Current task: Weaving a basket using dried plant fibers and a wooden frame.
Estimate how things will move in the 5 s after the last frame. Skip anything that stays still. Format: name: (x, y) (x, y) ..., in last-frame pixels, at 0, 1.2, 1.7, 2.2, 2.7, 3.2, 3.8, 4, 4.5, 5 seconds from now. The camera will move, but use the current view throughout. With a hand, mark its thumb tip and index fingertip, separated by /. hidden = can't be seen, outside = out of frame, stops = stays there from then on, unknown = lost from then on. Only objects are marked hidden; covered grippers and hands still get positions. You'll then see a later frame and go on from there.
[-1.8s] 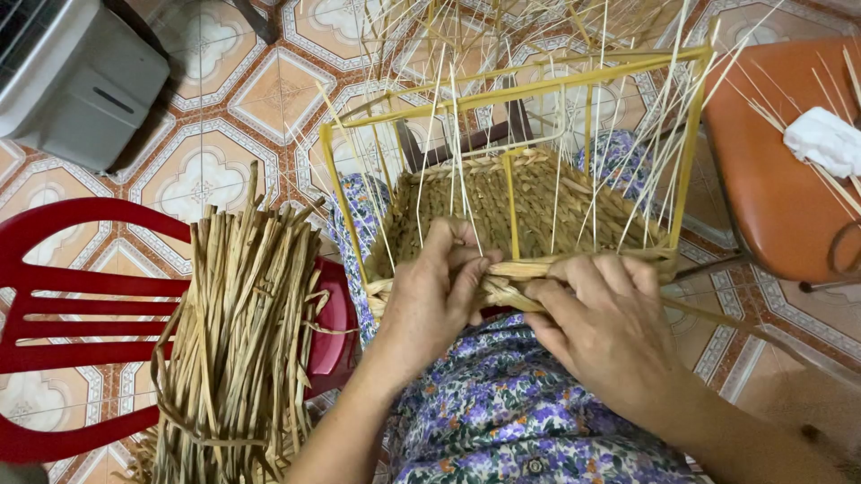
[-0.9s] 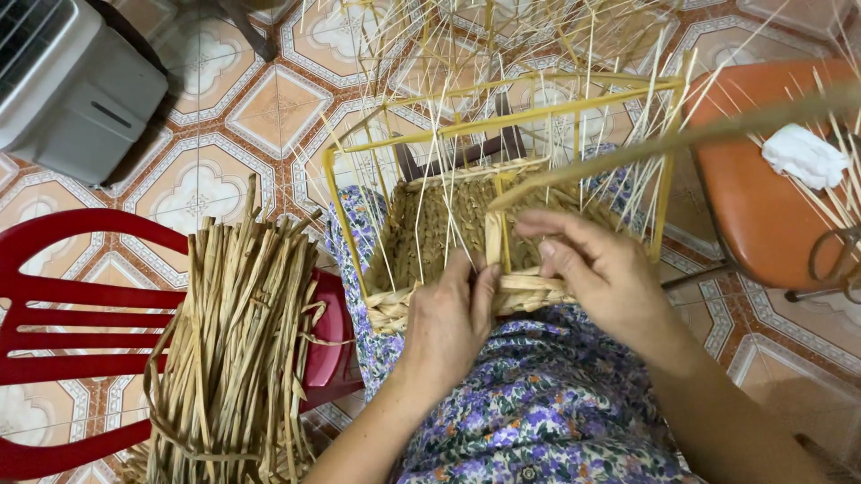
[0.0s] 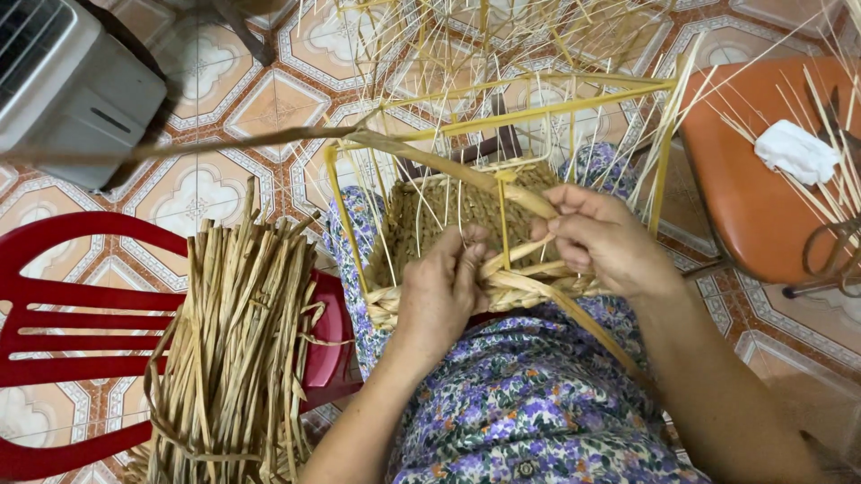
left hand: (483, 248)/(487, 240) (499, 314)/(487, 255) (492, 290)/(511, 270) (509, 287)/(527, 258) (525, 269)/(515, 268) (528, 254)/(514, 253) (541, 251)/(541, 260) (532, 243)/(529, 254) (535, 250)/(529, 240) (552, 265)/(545, 270)
right hand: (553, 220)/(534, 210) (707, 251)/(665, 233) (687, 287)/(669, 281) (565, 291)/(569, 271) (594, 279)/(566, 224) (594, 275)/(573, 269) (613, 272)/(618, 267) (618, 276)/(619, 273) (599, 307)/(602, 292) (599, 267)/(580, 261)

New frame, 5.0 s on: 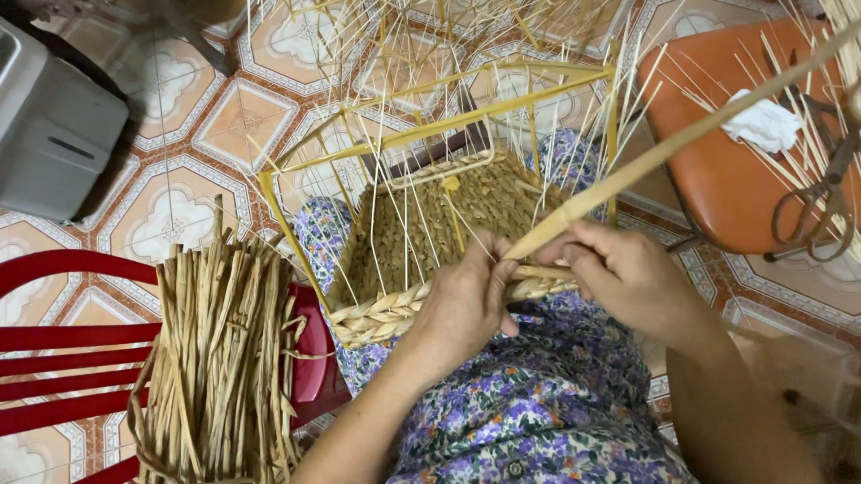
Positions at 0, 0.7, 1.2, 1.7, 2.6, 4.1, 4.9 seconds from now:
left hand: (513, 263)/(508, 268) (512, 261)/(514, 264) (514, 252)/(525, 248) (523, 247)/(514, 237) (522, 250)/(516, 252) (540, 253)/(535, 257) (500, 246)/(500, 240)
right hand: (565, 258)/(548, 254) (580, 247)/(569, 196) (608, 251)/(611, 246) (598, 314)/(609, 235) (582, 275)/(567, 227) (632, 196)/(653, 151) (701, 233)/(685, 196)

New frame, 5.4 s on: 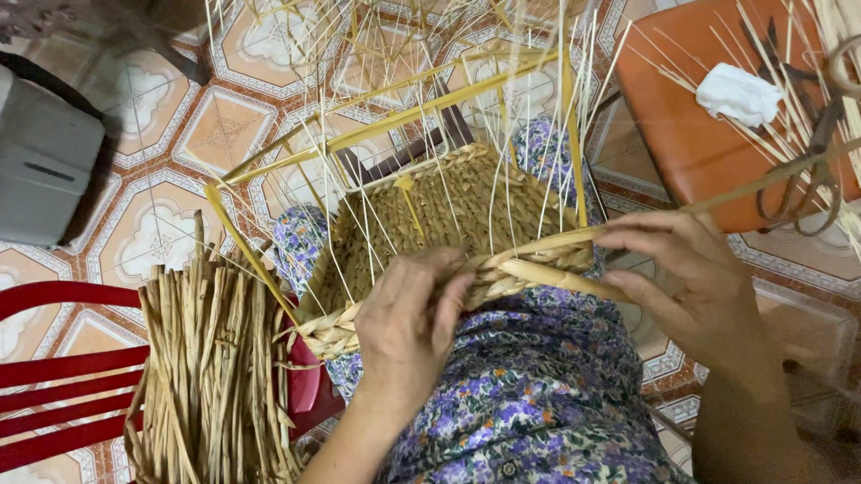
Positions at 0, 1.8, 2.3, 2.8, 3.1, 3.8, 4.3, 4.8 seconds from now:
dried plant fiber strand: hidden hidden (165, 346) (651, 306) (671, 284) (718, 232) (681, 209) (688, 227)
left hand: (475, 284)/(461, 252) (235, 369)/(221, 370) (183, 386)/(196, 370) (486, 364)/(489, 341) (506, 278)/(504, 255) (509, 283)/(504, 281) (508, 255)/(499, 250) (524, 262)/(522, 263)

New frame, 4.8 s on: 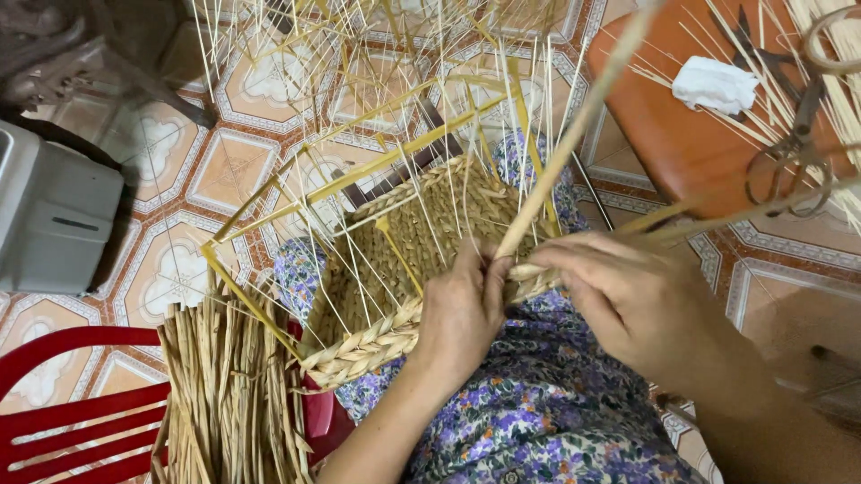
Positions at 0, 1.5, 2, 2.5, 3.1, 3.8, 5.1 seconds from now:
dried plant fiber strand: (659, 218) (667, 199) (584, 134) (554, 117) (676, 149) (674, 201) hidden
left hand: (506, 264)/(505, 265) (511, 249)/(509, 232) (533, 254)/(524, 255) (517, 247)/(515, 239) (532, 246)/(538, 235) (514, 262)/(509, 210) (536, 236)/(536, 238)
right hand: (561, 275)/(540, 255) (611, 312)/(586, 281) (590, 256)/(570, 257) (572, 254)/(552, 262) (597, 231)/(586, 189) (639, 307)/(607, 247) (558, 192)/(546, 181)

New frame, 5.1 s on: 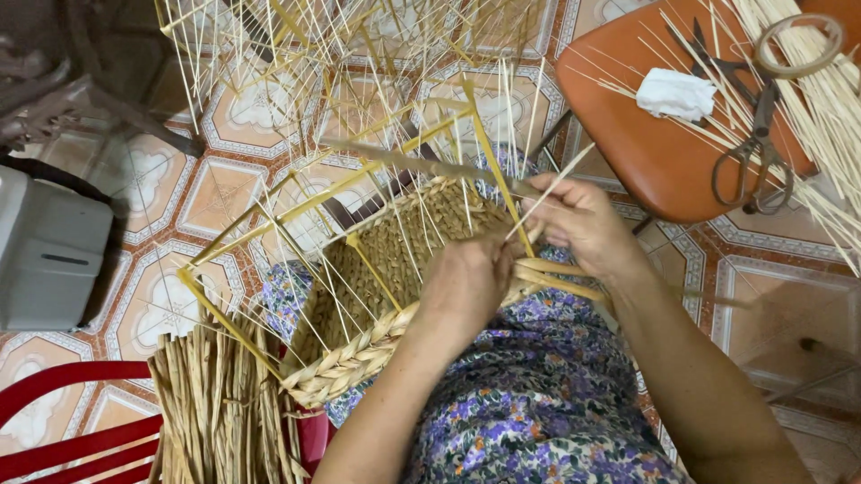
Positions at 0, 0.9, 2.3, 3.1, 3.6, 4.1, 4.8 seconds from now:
partly woven basket on yellow frame: (383, 262) (386, 254) (216, 213) (370, 202) (400, 194) (401, 217) (387, 227)
left hand: (511, 244)/(511, 246) (500, 303)/(486, 250) (310, 113)/(303, 112) (276, 279)/(260, 279) (268, 286)/(253, 263) (273, 346)/(269, 320) (266, 341)/(252, 331)
right hand: (530, 199)/(518, 190) (636, 170)/(623, 176) (538, 198)/(529, 178) (560, 118)/(549, 119) (587, 126)/(582, 137) (582, 164)/(580, 168) (553, 169)/(559, 161)

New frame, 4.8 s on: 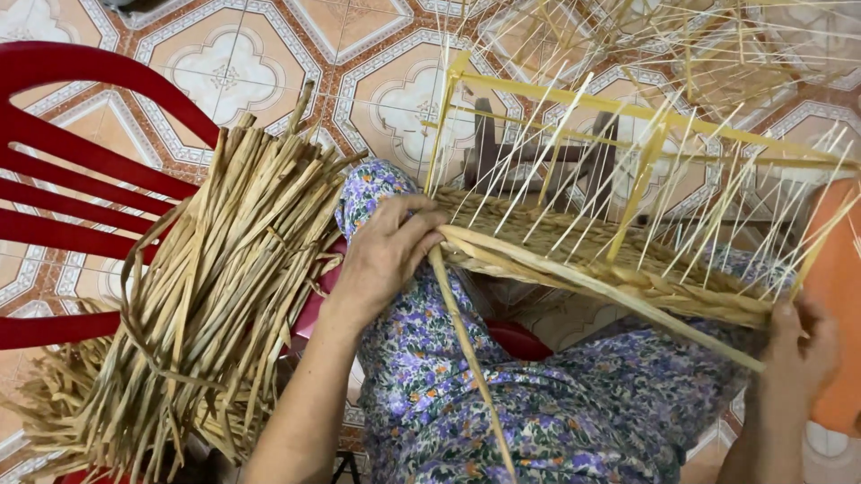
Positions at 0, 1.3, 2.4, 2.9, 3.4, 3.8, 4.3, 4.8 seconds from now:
partly woven basket on yellow frame: (619, 229) (631, 214) (636, 216) (637, 216) (636, 212) (628, 221) stops
left hand: (443, 237)/(440, 217) (456, 213)/(454, 201) (443, 193)/(452, 198) (444, 191)/(454, 197) (441, 190)/(451, 195) (439, 194)/(441, 191) (467, 220)/(469, 219) (451, 201)/(449, 201)
right hand: (786, 306)/(792, 303) (490, 259)/(470, 234) unknown

